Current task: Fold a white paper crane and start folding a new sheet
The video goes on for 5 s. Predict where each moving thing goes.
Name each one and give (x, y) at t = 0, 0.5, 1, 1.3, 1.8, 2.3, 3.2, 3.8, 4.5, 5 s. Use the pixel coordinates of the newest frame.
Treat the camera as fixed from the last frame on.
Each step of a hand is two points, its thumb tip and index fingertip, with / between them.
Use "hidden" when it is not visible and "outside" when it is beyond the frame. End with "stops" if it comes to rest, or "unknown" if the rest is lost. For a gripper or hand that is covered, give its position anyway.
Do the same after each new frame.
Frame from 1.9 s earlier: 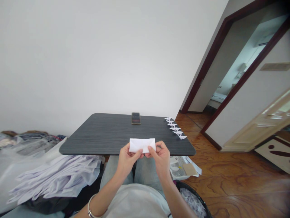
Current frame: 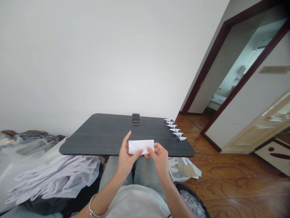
white paper sheet: (141, 147) (141, 146) (141, 147) (140, 146) (139, 145) (142, 147) (143, 149) (142, 152) stops
left hand: (143, 150)/(130, 132) (141, 148)/(131, 133) (142, 150)/(133, 135) (140, 149)/(132, 135) (138, 148)/(131, 135) (141, 149)/(135, 137) (138, 147)/(137, 142) (140, 150)/(137, 141) (143, 152)/(139, 140) (141, 149)/(136, 139)
right hand: (147, 147)/(148, 147) (142, 152)/(141, 155) (144, 151)/(143, 155) (146, 150)/(145, 155) (149, 148)/(146, 155) (147, 148)/(144, 153) (149, 147)/(149, 141) (149, 147)/(151, 149) (148, 148)/(151, 151) (148, 147)/(143, 155)

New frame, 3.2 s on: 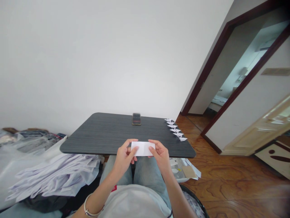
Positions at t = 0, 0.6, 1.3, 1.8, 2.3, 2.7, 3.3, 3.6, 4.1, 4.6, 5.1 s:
white paper sheet: (143, 148) (142, 151) (142, 152) (140, 150) (139, 149) (139, 149) (137, 147) (135, 145) (140, 148) (143, 148) (144, 147)
left hand: (138, 147)/(137, 142) (141, 150)/(137, 141) (144, 152)/(139, 140) (142, 149)/(136, 138) (140, 147)/(134, 138) (141, 147)/(134, 138) (138, 146)/(131, 135) (136, 144)/(129, 134) (141, 147)/(135, 137) (144, 155)/(139, 140) (142, 153)/(137, 138)
right hand: (150, 147)/(149, 141) (149, 147)/(152, 149) (149, 148)/(152, 151) (149, 147)/(144, 155) (142, 152)/(141, 154) (139, 155)/(139, 159) (144, 153)/(144, 156) (146, 151)/(145, 155) (142, 151)/(141, 154) (144, 150)/(146, 157) (146, 149)/(146, 157)

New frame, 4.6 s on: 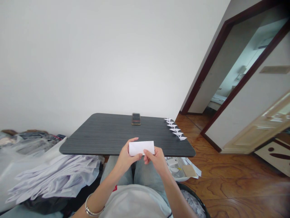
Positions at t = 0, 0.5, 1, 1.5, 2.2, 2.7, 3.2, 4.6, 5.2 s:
left hand: (143, 155)/(138, 140) (141, 153)/(136, 138) (135, 150)/(129, 135) (141, 153)/(137, 138) (130, 144)/(129, 135) (136, 144)/(138, 142) (138, 151)/(141, 147) (133, 148)/(137, 141) (132, 152)/(136, 147)
right hand: (144, 149)/(145, 157) (145, 149)/(146, 156) (148, 146)/(149, 154) (146, 147)/(146, 155) (147, 146)/(147, 153) (144, 150)/(143, 153) (144, 151)/(143, 152) (147, 150)/(144, 149) (144, 150)/(143, 141)

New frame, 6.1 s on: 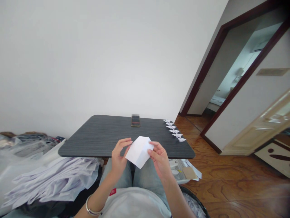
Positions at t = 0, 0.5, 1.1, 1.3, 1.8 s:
white paper sheet: (140, 151) (142, 147) (138, 155) (136, 156) (136, 159)
left hand: (130, 147)/(132, 143) (135, 150)/(134, 142) (136, 149)/(136, 143) (136, 149)/(136, 143) (139, 148)/(140, 147)
right hand: (149, 150)/(151, 144) (148, 150)/(155, 135) (144, 156)/(142, 153) (143, 156)/(140, 154) (141, 156)/(141, 158)

